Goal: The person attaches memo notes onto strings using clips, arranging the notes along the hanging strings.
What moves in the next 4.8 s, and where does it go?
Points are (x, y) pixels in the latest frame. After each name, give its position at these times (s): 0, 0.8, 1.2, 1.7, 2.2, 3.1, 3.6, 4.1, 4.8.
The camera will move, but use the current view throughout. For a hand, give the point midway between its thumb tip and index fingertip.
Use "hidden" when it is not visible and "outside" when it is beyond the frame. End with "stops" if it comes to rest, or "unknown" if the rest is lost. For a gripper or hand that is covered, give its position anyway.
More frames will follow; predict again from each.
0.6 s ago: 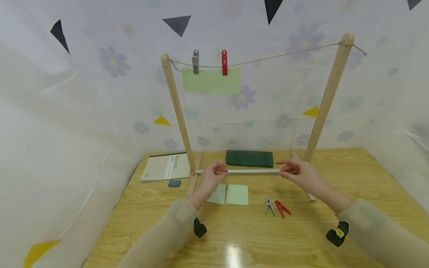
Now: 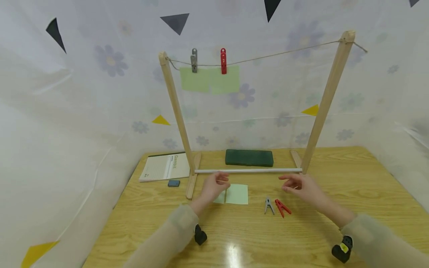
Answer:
red clothespin: (282, 207) (282, 207) (282, 207) (282, 207) (282, 206) (282, 206) (283, 205) (283, 204) (285, 198)
left hand: (231, 180) (234, 187) (234, 188) (235, 189) (235, 191) (235, 190) (233, 188) (233, 187) (229, 185)
right hand: (283, 183) (284, 199) (283, 202) (283, 205) (282, 208) (282, 209) (282, 207) (282, 206) (284, 200)

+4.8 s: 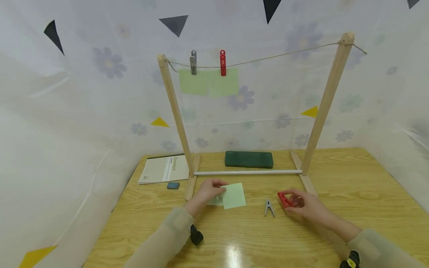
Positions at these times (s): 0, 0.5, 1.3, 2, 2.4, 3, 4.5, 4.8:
light green memo note: (234, 196) (235, 195) (240, 188) (246, 181) (248, 178) (248, 175) (260, 151) (258, 145)
red clothespin: (285, 199) (285, 197) (288, 185) (290, 175) (289, 167) (287, 162) (293, 140) (293, 134)
left hand: (229, 187) (229, 185) (233, 181) (237, 178) (238, 176) (238, 172) (249, 151) (247, 147)
right hand: (285, 202) (287, 201) (291, 189) (294, 178) (295, 171) (294, 162) (296, 134) (297, 128)

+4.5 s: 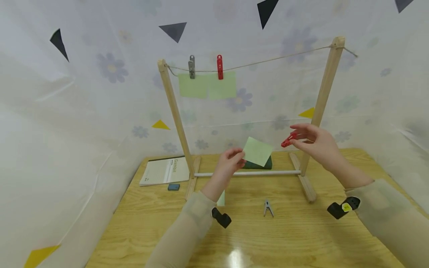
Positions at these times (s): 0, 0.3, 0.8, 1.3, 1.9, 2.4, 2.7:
light green memo note: (257, 151) (256, 145) (257, 136) (256, 129) (256, 121) (260, 113) (256, 110)
red clothespin: (290, 140) (289, 135) (288, 124) (287, 112) (287, 98) (283, 81) (281, 75)
left hand: (247, 152) (246, 148) (247, 141) (247, 134) (247, 126) (250, 119) (246, 116)
right hand: (292, 134) (293, 129) (292, 119) (291, 103) (289, 92) (286, 73) (284, 67)

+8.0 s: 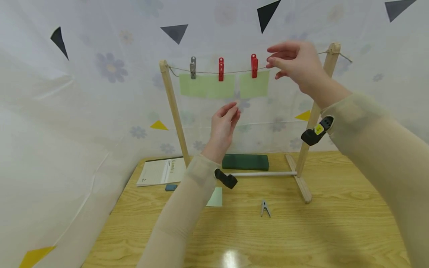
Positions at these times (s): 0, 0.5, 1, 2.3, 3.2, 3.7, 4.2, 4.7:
left hand: (239, 104) (230, 111) (224, 124) (213, 161) (211, 181) (212, 186) (214, 189) (214, 192)
right hand: (269, 56) (274, 74) (275, 98) (272, 158) (269, 186) (267, 197) (267, 202) (267, 206)

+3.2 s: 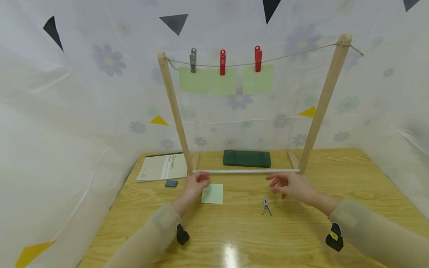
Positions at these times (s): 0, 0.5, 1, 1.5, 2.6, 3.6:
left hand: (212, 178) (213, 183) (214, 186) (215, 189) (216, 192) (216, 192)
right hand: (271, 184) (268, 195) (269, 201) (268, 205) (267, 212) (267, 210)

